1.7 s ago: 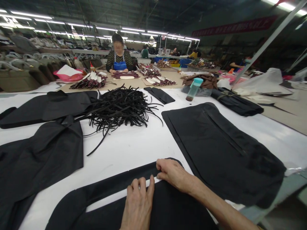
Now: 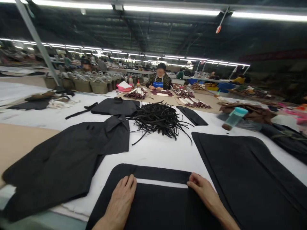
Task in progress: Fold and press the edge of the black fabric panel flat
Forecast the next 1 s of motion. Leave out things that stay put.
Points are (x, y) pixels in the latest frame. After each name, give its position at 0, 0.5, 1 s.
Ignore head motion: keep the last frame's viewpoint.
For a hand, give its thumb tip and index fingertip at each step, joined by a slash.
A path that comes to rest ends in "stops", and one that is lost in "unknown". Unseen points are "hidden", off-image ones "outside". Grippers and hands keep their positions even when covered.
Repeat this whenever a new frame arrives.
left hand: (123, 190)/(136, 180) (124, 207)/(136, 194) (135, 207)/(140, 187)
right hand: (189, 181)/(191, 185) (198, 172)/(199, 174) (138, 173)/(137, 176)

